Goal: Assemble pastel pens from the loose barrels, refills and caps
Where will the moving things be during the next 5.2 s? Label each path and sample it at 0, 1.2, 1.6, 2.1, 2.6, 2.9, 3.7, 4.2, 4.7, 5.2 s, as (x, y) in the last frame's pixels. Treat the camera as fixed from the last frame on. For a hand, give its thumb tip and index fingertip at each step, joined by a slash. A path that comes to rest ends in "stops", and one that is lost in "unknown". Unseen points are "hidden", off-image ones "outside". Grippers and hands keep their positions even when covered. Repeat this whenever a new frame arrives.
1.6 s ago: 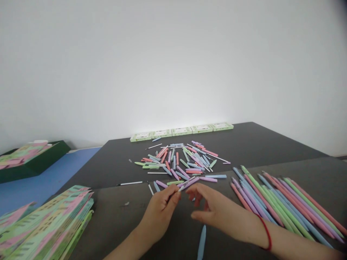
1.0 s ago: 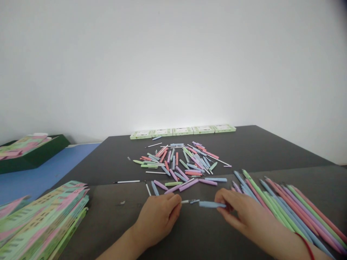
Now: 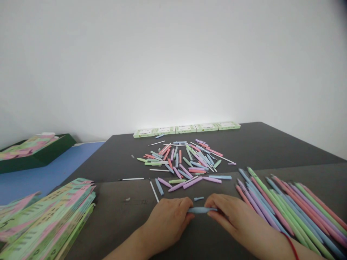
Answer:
light blue tapered pen barrel: (203, 210) (203, 215) (203, 212) (202, 216) (200, 209) (179, 218) (182, 228) (244, 217) (264, 233) (264, 233)
light blue pen body with white refill: (188, 210) hidden hidden hidden (181, 182) (159, 189) (157, 190) (224, 200) (239, 204) (239, 204)
light blue rear pen barrel: (221, 177) (221, 177) (221, 177) (221, 177) (221, 177) (221, 177) (221, 177) (221, 177) (221, 177) (208, 181)
left hand: (191, 217)/(190, 214) (193, 219)/(190, 216) (193, 217)/(189, 215) (194, 219)/(192, 214) (165, 175)/(177, 171) (153, 177)/(159, 199) (159, 178)/(157, 202) (186, 195)/(188, 194) (187, 201)/(190, 202) (187, 199)/(190, 192)
right hand: (210, 212)/(207, 216) (204, 208)/(212, 228) (204, 218)/(207, 221) (203, 213)/(207, 231) (196, 207)/(195, 217) (180, 224)/(179, 233) (182, 228)/(178, 225) (247, 221)/(251, 230) (231, 184)/(228, 182) (211, 181)/(212, 184)

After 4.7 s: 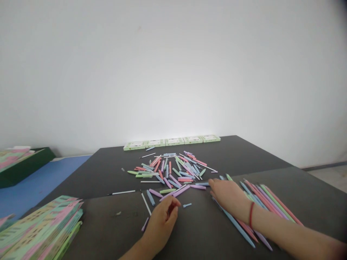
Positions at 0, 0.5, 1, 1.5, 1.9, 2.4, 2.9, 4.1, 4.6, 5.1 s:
light blue rear pen barrel: (204, 184) (195, 188) (185, 216) (188, 206) (192, 212) (187, 212) (185, 214) (175, 211) (176, 211) (176, 206)
left hand: (178, 208)/(180, 210) (178, 207)/(180, 200) (187, 219)/(192, 213) (183, 212)/(183, 211) (188, 220)/(190, 221) (182, 215)/(183, 215) (184, 218)/(181, 221) (178, 203)/(178, 219) (181, 206)/(180, 220) (180, 204)/(183, 204)
right hand: (215, 189)/(212, 189) (198, 188)/(199, 191) (191, 220)/(184, 218) (197, 208)/(194, 207) (197, 215)/(194, 213) (199, 215)/(196, 215) (196, 221)/(195, 226) (200, 171)/(201, 172) (193, 171)/(194, 170) (191, 197)/(191, 198)

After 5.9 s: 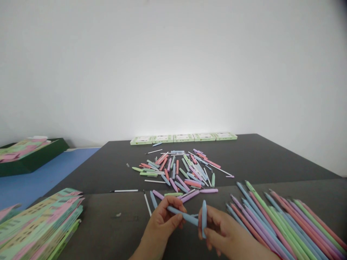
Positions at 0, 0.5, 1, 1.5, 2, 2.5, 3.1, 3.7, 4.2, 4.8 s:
light blue rear pen barrel: (183, 215) (173, 221) (177, 225) (182, 227) (191, 225) (189, 243) (190, 234) (191, 235) (188, 225) (186, 221)
light blue tapered pen barrel: (204, 219) (199, 217) (197, 211) (196, 209) (194, 223) (197, 213) stops
left hand: (185, 214)/(182, 208) (175, 205)/(177, 197) (182, 208)/(182, 202) (186, 213)/(185, 203) (182, 229)/(191, 210) (177, 244)/(192, 238) (177, 237)/(188, 238) (176, 237)/(187, 235) (180, 225)/(191, 211) (188, 216)/(192, 216)
right hand: (204, 235)/(198, 231) (204, 229)/(201, 228) (202, 217)/(199, 215) (201, 221)/(197, 227) (203, 230)/(204, 245) (213, 215)/(209, 219) (225, 176)/(225, 171) (202, 162)/(202, 158) (202, 174)/(203, 175) (212, 213)/(208, 217)

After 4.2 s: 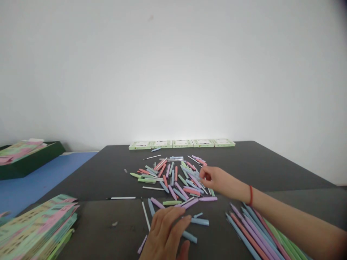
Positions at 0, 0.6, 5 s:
left hand: (179, 235)/(191, 219) (187, 226)/(191, 225) (193, 241)/(191, 255)
right hand: (201, 181)/(203, 182) (211, 222)/(208, 226) (190, 163)/(192, 164)

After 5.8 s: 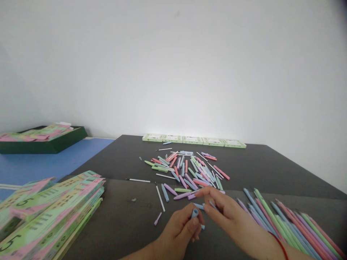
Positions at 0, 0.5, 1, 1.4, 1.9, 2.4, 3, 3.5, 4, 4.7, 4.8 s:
light blue rear pen barrel: (195, 214) (188, 217) (194, 213) (199, 221) (199, 221) (202, 227) (203, 224) (190, 210) (176, 200) (177, 204) (177, 204)
light blue tapered pen barrel: (202, 226) (202, 226) (202, 226) (202, 226) (202, 226) (202, 226) (202, 226) (202, 226) (193, 217) (211, 218) (220, 230)
small light blue pen clicker: (212, 205) (212, 206) (213, 206) (213, 206) (217, 215) (205, 224) (204, 223) hidden hidden hidden hidden
left hand: (199, 219)/(204, 229) (192, 199)/(202, 204) (195, 212)/(200, 225) (201, 222)/(205, 231) (202, 223)/(206, 233) (207, 234)/(211, 240) (204, 227)/(207, 238) (191, 208)/(195, 224) (177, 192)/(181, 207) stops
right hand: (204, 206)/(198, 201) (205, 196)/(200, 198) (210, 197)/(203, 201) (211, 198)/(205, 200) (212, 218)/(209, 225) (211, 229)/(191, 206) (210, 226)/(207, 229) (220, 222)/(212, 220) (200, 222)/(197, 222) (211, 217)/(214, 218) (217, 205)/(216, 209)

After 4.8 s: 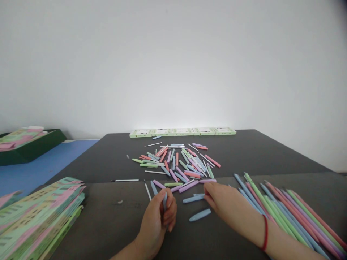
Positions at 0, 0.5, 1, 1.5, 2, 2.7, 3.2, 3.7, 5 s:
light blue rear pen barrel: (165, 201) (166, 203) (167, 200) (167, 200) (166, 206) (177, 219) (180, 225) stops
light blue tapered pen barrel: (200, 215) (200, 215) (200, 215) (208, 248) (194, 234) stops
left hand: (167, 189)/(169, 207) (167, 189)/(170, 208) (169, 188)/(171, 206) (170, 189)/(171, 205) (165, 187)/(167, 199) (177, 203)/(183, 226) (180, 212)/(186, 234) (176, 221)/(188, 245) (187, 226)/(187, 240)
right hand: (208, 196)/(207, 199) (202, 193)/(199, 195) (205, 195)/(202, 193) (208, 228)/(205, 223) (198, 225)/(198, 223) (175, 191)/(171, 192) (157, 203)/(151, 203) (161, 190)/(154, 185) (147, 189)/(150, 188)

